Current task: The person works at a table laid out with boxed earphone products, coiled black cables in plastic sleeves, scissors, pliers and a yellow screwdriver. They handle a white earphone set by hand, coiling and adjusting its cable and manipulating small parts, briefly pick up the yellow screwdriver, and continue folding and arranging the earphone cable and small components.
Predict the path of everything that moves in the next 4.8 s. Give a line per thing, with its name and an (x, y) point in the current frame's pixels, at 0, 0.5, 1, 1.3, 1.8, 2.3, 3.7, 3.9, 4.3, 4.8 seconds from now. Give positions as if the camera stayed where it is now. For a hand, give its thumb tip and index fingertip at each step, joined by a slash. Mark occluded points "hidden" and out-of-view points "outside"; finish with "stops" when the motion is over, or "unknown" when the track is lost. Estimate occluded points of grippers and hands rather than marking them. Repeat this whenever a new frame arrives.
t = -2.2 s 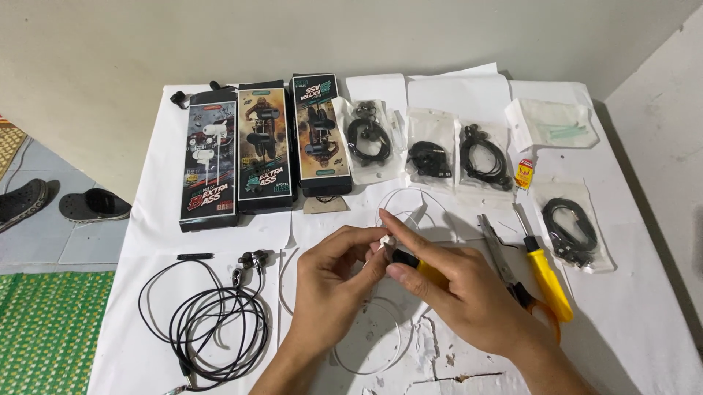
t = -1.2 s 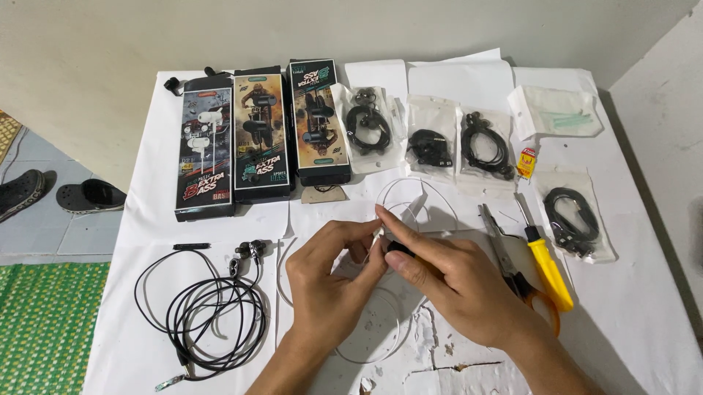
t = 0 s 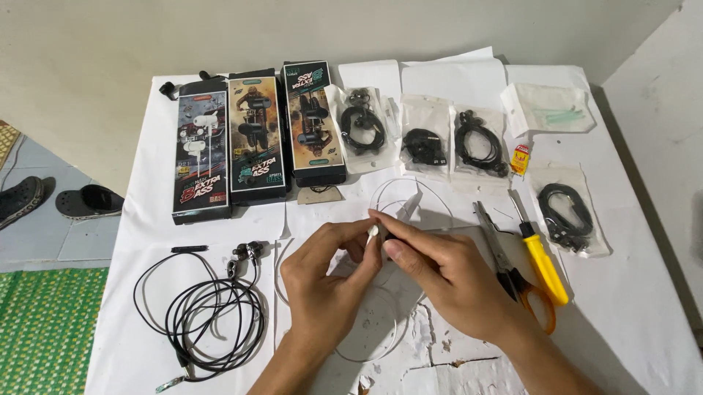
left hand: (383, 248)/(374, 225) (374, 235)/(378, 209) (370, 233)/(379, 207) (374, 237)/(382, 207) (369, 244)/(379, 209) (375, 254)/(380, 213) (373, 243)/(376, 225) stops
right hand: (391, 254)/(373, 218) (392, 256)/(380, 204) (393, 256)/(382, 222) (391, 256)/(379, 211) (392, 255)/(382, 213) (402, 246)/(384, 211) (400, 259)/(376, 210) (401, 259)/(376, 210) (399, 259)/(376, 221) (392, 254)/(378, 209)

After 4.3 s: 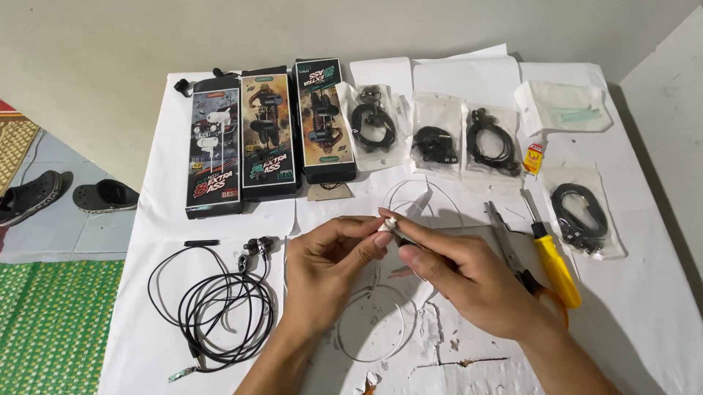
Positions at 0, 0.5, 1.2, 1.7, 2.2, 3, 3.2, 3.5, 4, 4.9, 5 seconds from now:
white wired earphones: (389, 225) (386, 219) (382, 229) (380, 232) (376, 224) (362, 213) (365, 217) (374, 227) (378, 221) (383, 224) (383, 224)
yellow and black utility knife: (415, 249) (412, 246) (421, 256) (415, 255) (411, 246) (417, 253) (419, 252) (427, 250) (429, 244) (422, 250) (422, 250)
left hand: (385, 245)/(384, 231) (383, 240)/(382, 228) (388, 250)/(382, 224) (388, 248)/(380, 222) (385, 242)/(381, 216) (350, 221)/(365, 196) (370, 237)/(367, 198) (380, 245)/(376, 213) (379, 244)/(379, 209) (384, 247)/(381, 211) (386, 246)/(381, 210)
right hand: (410, 259)/(387, 220) (402, 254)/(389, 208) (398, 264)/(382, 209) (397, 261)/(382, 218) (399, 256)/(388, 221) (398, 263)/(385, 222) (399, 261)/(387, 221) (406, 258)/(392, 213) (409, 251)/(392, 207) (400, 258)/(384, 204) (399, 257)/(384, 204)

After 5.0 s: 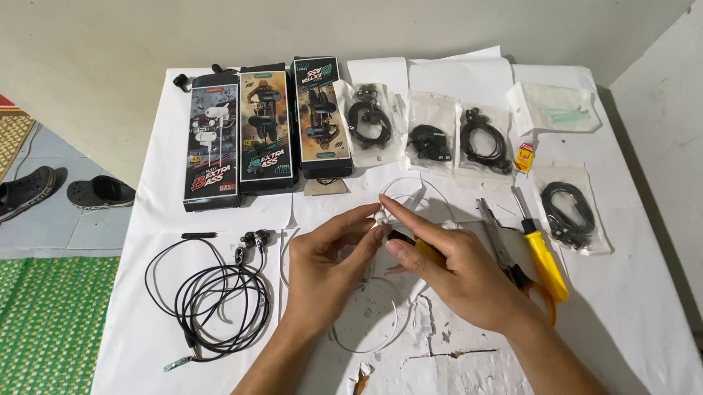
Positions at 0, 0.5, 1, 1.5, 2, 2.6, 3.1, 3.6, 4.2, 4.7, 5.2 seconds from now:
white wired earphones: (380, 219) (378, 221) (379, 220) (376, 223) (376, 223) (375, 225) (376, 223) (377, 223) (378, 224) (377, 224) (348, 202)
yellow and black utility knife: (417, 245) (415, 246) (415, 248) (412, 246) (411, 248) (410, 246) (409, 245) (411, 250) (409, 246) (402, 239) (445, 265)
left hand: (382, 241)/(378, 206) (377, 238)/(377, 209) (372, 235)/(374, 216) (369, 235)/(375, 218) (366, 234)/(374, 219) (364, 233)/(373, 219) (366, 235)/(376, 218) (364, 235)/(372, 217) (366, 238)/(373, 219) (369, 236)/(372, 220) (339, 215)/(343, 197)
right hand: (395, 251)/(381, 200) (392, 253)/(377, 202) (394, 255)/(378, 204) (393, 251)/(375, 204) (392, 252)/(375, 205) (391, 252)/(374, 207) (391, 252)/(375, 206) (388, 252)/(375, 203) (392, 251)/(375, 205) (391, 246)/(377, 209) (410, 227)/(387, 204)

